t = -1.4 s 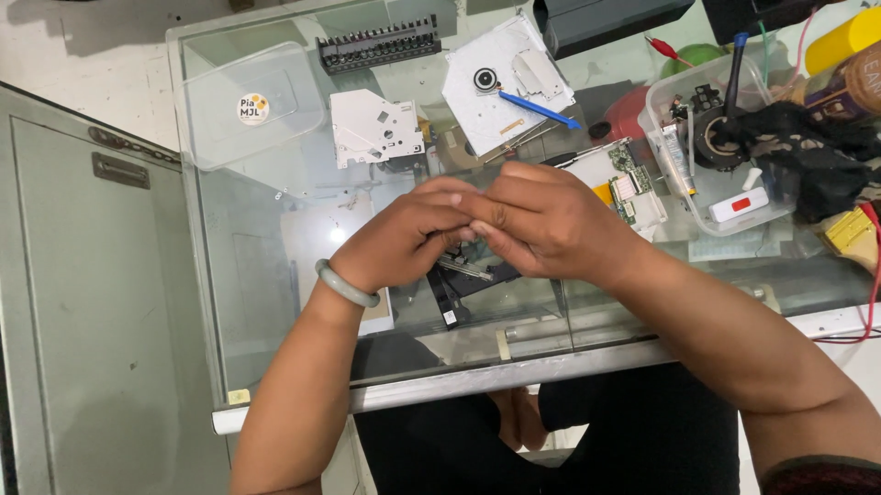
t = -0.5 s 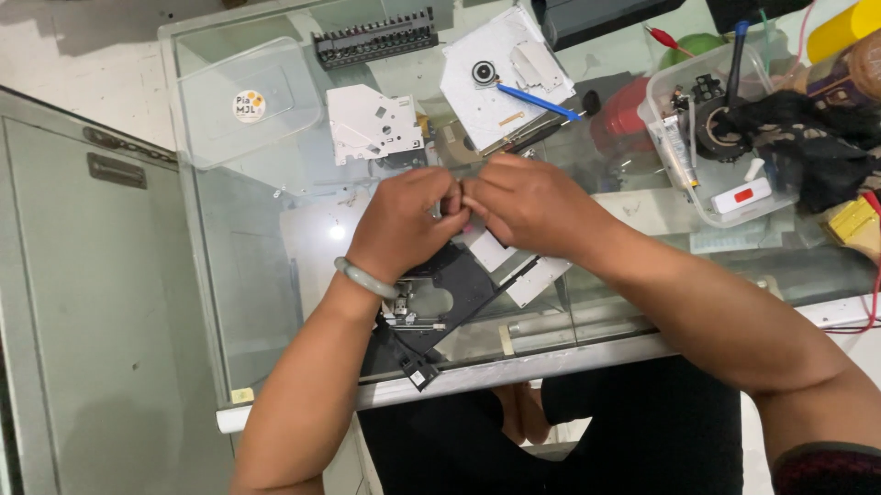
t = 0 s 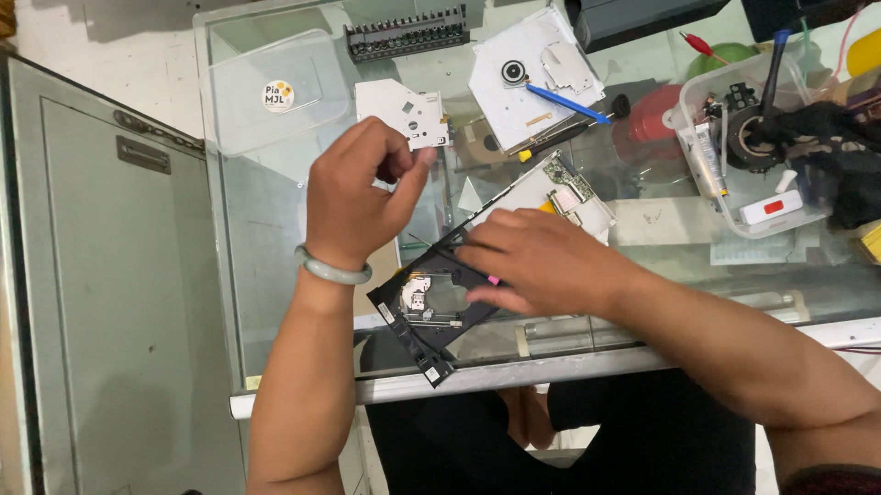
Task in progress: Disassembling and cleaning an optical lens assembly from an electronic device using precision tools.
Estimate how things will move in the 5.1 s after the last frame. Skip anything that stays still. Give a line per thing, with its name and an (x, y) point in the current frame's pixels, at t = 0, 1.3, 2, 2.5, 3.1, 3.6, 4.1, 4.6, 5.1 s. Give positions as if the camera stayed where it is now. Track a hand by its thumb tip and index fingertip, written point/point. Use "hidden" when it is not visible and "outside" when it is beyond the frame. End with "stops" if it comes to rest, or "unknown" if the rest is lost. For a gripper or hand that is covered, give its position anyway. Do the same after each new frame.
optical drive with black tray and circuit board: (482, 268) (562, 217) stops
black precision screwdriver with pink cap: (471, 267) (532, 193) (508, 174) (507, 176) (508, 176) (508, 180) (503, 185) stops
left hand: (424, 152)/(403, 172) (508, 209)/(518, 190) (504, 187)/(518, 171) (504, 190)/(518, 174) (503, 192)/(518, 171) (499, 196)/(515, 177) (503, 196)/(511, 178) (518, 209)/(511, 172) (517, 197)/(494, 183)
right hand: (465, 297)/(464, 258) (511, 196)/(507, 189) (517, 170)/(515, 144) (514, 174)/(512, 151) (515, 173)/(513, 149) (511, 179)/(508, 158) (509, 186)/(499, 167) stops

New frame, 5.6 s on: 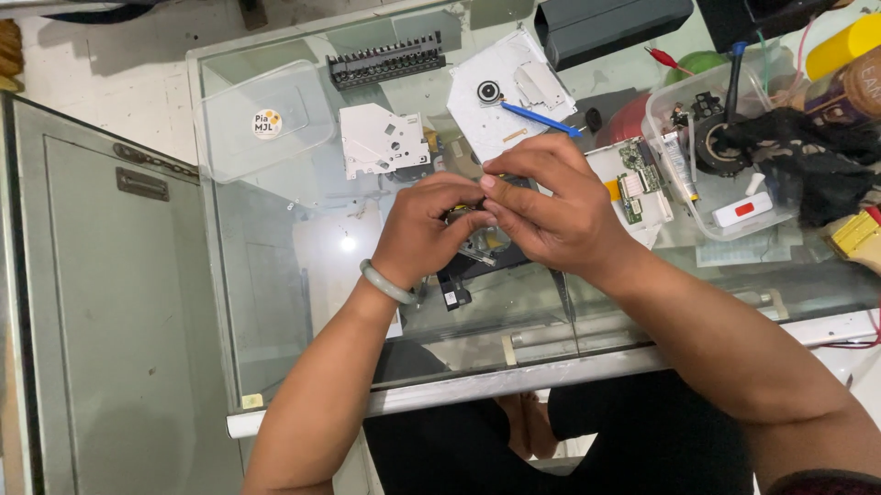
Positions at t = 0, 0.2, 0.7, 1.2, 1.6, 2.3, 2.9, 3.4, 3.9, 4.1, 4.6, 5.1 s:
black precision screwdriver with pink cap: (475, 205) (475, 206) (478, 206) (481, 204) (483, 203) (495, 194) stops
left hand: (495, 214)/(487, 200) (502, 215)/(475, 201) (496, 219)/(477, 197) (488, 215)/(478, 196) (458, 224)/(464, 218) (468, 223)/(468, 214) (453, 206)/(479, 186) (480, 202)/(493, 189) stops
right hand: (484, 196)/(479, 185) (482, 197)/(479, 187) (485, 195)/(483, 190) (488, 195)/(483, 188) (491, 187)/(488, 183) (508, 168)/(510, 164) (506, 174)/(503, 173) (502, 181)/(499, 176) stops

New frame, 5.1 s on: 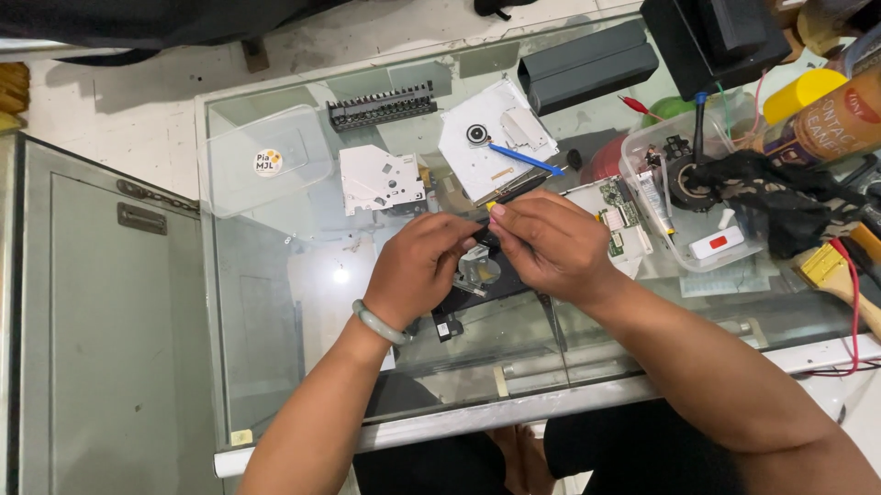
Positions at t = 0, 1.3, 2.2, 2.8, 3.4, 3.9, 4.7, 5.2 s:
black precision screwdriver with pink cap: (480, 231) (505, 203) (512, 197) (510, 200) (522, 190) (497, 207) (501, 214) (505, 213)
left hand: (472, 237)/(484, 227) (466, 241)/(474, 215) (279, 270)/(306, 270) (297, 273)/(310, 265) (435, 259)/(442, 228) (447, 261)/(441, 230) (442, 248)/(434, 240) (445, 264)/(439, 242)
right hand: (493, 219)/(489, 214) (540, 178)/(542, 172) (546, 166)/(546, 159) (539, 169)/(541, 163) (547, 170)/(527, 173) (492, 253)/(492, 231) (484, 247)/(482, 241) (486, 244)/(481, 240)

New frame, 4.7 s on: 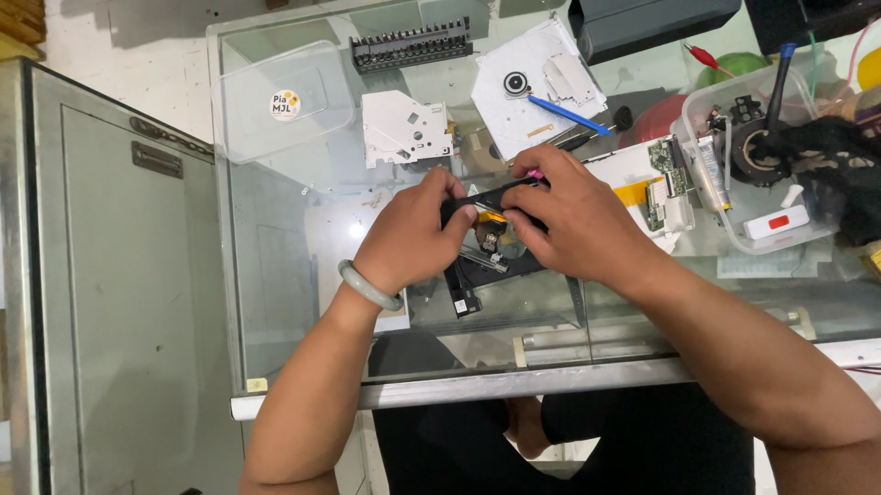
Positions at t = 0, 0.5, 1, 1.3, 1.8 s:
optical drive with black tray and circuit board: (548, 223) (546, 235) (539, 238) (532, 241) (529, 239)
left hand: (467, 210)/(459, 200) (469, 227)/(464, 203) (473, 241)/(461, 208) (478, 244)/(473, 223) (487, 252)/(482, 207)
right hand: (512, 212)/(511, 204) (515, 208)/(510, 203) (511, 251)/(505, 221) (511, 261)/(496, 209) (512, 250)/(484, 196)

